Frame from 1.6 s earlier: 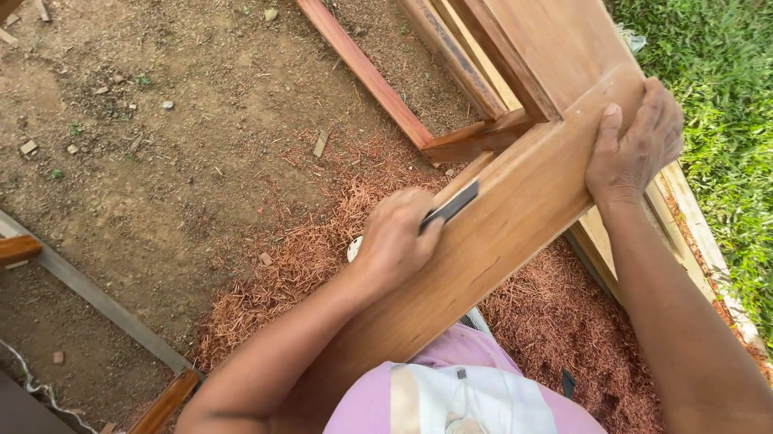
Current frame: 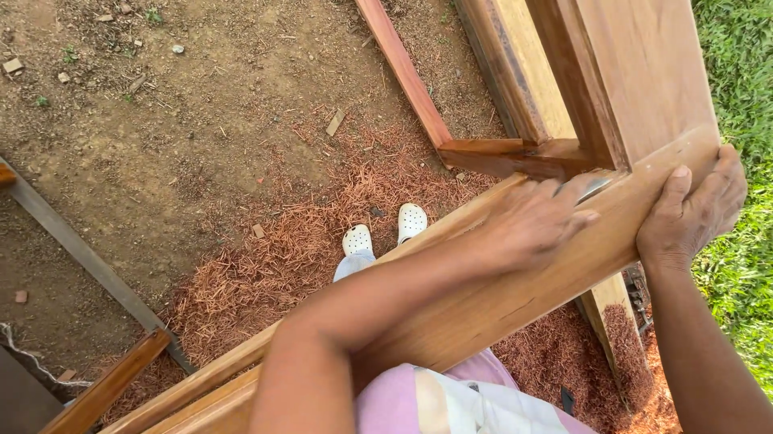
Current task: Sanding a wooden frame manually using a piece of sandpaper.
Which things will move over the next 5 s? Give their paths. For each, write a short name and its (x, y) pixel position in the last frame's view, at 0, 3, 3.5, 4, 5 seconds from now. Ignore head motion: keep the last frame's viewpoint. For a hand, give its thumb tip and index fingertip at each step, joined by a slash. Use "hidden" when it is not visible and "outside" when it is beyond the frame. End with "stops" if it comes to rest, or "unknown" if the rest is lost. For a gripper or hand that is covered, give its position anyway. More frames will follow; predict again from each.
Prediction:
gray piece of sandpaper: (587, 192) outside (205, 419) outside (464, 166)
left hand: (592, 219)/(584, 181) outside (275, 426)/(208, 387) outside (466, 235)/(491, 173)

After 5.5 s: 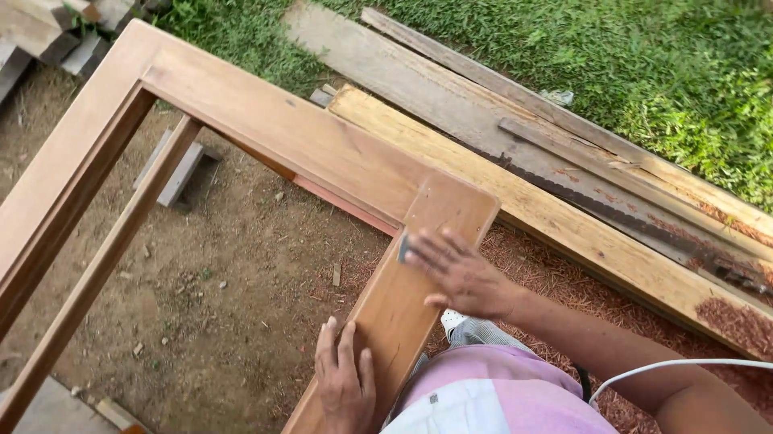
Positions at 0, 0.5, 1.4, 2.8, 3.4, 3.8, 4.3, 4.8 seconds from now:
gray piece of sandpaper: (417, 251) (407, 261) (412, 189) (412, 243) (343, 192) (311, 144) (429, 201) (308, 135)
left hand: (366, 350)/(348, 322) (376, 357)/(340, 330) (375, 354)/(340, 329) (373, 358)/(333, 336) (377, 371)/(328, 360) (374, 388)/(329, 394) (367, 394)/(323, 400) (368, 397)/(328, 400)
right hand: (425, 295)/(412, 247) (422, 315)/(406, 254) (421, 245)/(413, 192) (431, 292)/(412, 239) (371, 220)/(343, 188) (333, 175)/(315, 141) (457, 240)/(427, 197) (325, 165)/(308, 129)

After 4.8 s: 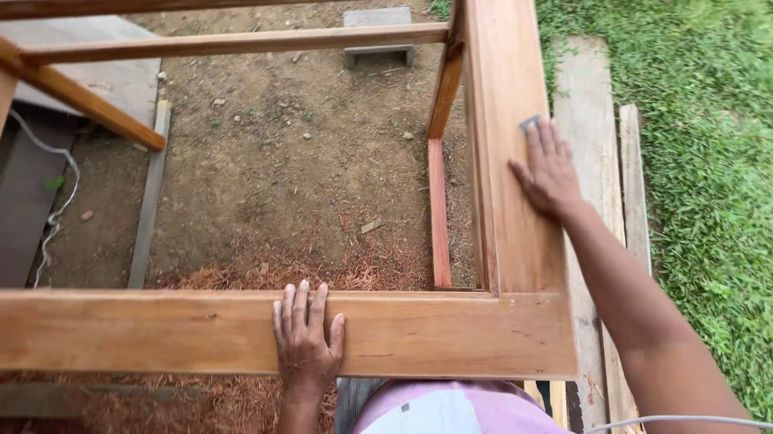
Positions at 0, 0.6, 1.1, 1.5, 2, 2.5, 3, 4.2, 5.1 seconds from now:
gray piece of sandpaper: (533, 128) (482, 271) (482, 149) (496, 156) (514, 250) (531, 121) (512, 287) (465, 321) (475, 243)
right hand: (512, 160)/(536, 123) (485, 319)/(485, 265) (481, 187)/(483, 145) (486, 193)/(500, 153) (504, 292)/(518, 245) (508, 152)/(533, 120) (505, 331)/(515, 280) (489, 370)/(470, 320) (475, 290)/(476, 238)

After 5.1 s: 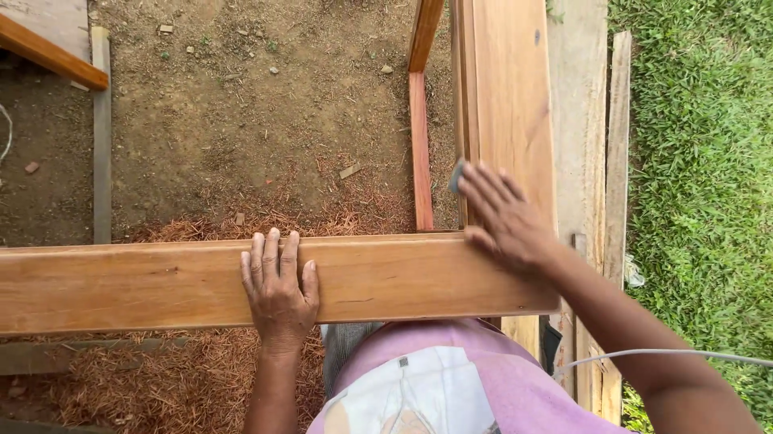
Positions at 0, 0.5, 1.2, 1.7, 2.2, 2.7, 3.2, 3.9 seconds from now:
gray piece of sandpaper: (463, 178) (462, 199) (490, 88) (514, 183) (513, 125) (473, 243) (481, 253) (520, 217)
left hand: (309, 262)/(290, 234) (306, 265)/(286, 236) (304, 270)/(287, 240) (302, 267)/(285, 238) (300, 262)/(285, 233) (321, 253)/(304, 217) (467, 308)/(486, 245) (541, 290)/(526, 215)
right hand: (462, 227)/(464, 174) (467, 251)/(466, 193) (473, 132)/(493, 85) (502, 227)/(518, 181) (494, 168)/(519, 124) (473, 283)/(470, 245) (488, 274)/(501, 249) (550, 289)/(539, 270)

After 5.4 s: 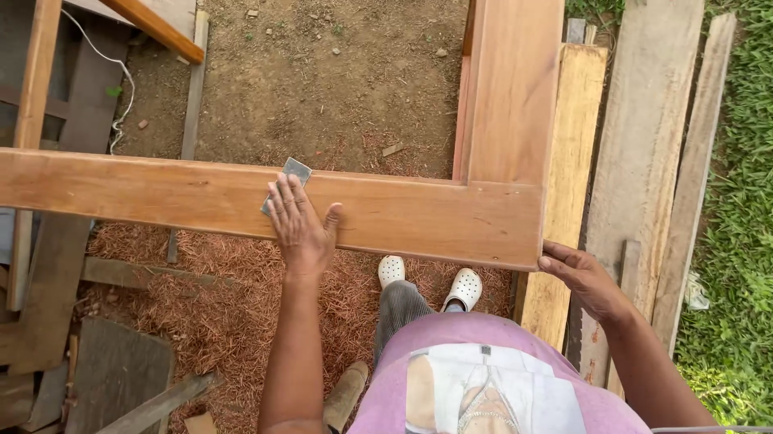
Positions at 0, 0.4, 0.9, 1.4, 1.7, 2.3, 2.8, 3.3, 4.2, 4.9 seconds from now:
gray piece of sandpaper: (286, 188) (484, 213) (484, 193) (471, 98) (465, 168) (468, 181) hidden hidden (503, 212) (491, 156)
left hand: (347, 207)/(295, 175) (499, 275)/(493, 204) (471, 260)/(499, 195) (458, 160)/(487, 108) (427, 209)/(477, 156) (429, 211)/(482, 163) (526, 134)/(514, 122) (518, 151)/(492, 136) (469, 249)/(511, 237) (464, 212)/(505, 157)
right hand: (542, 259)/(531, 244) (546, 269)/(536, 250) (547, 385)/(555, 376) (497, 383)/(504, 386) (478, 387)/(483, 391) (470, 392)/(474, 397) (453, 386)/(458, 387) (439, 380)/(446, 383) (462, 377)/(464, 380) (543, 375)/(543, 375)

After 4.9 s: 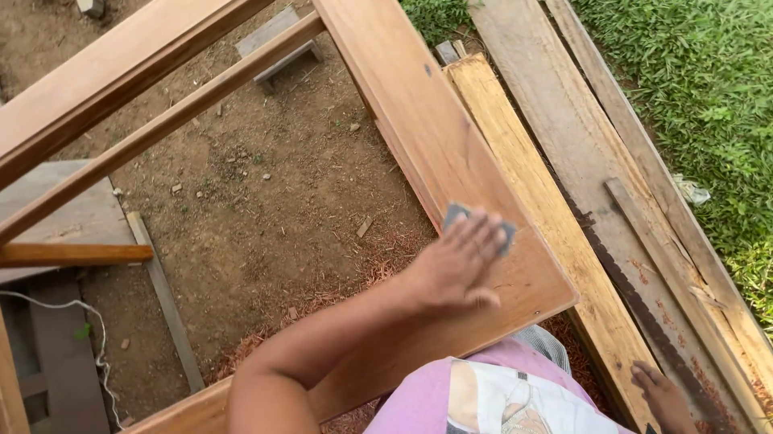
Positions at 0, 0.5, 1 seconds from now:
gray piece of sandpaper: (479, 229) (512, 230) (392, 286)
left hand: (491, 291)/(492, 223) (558, 281)/(523, 213) (452, 305)/(400, 269)
right hand: (636, 365)/(633, 363) (620, 220)/(607, 206) (505, 172)/(512, 129)

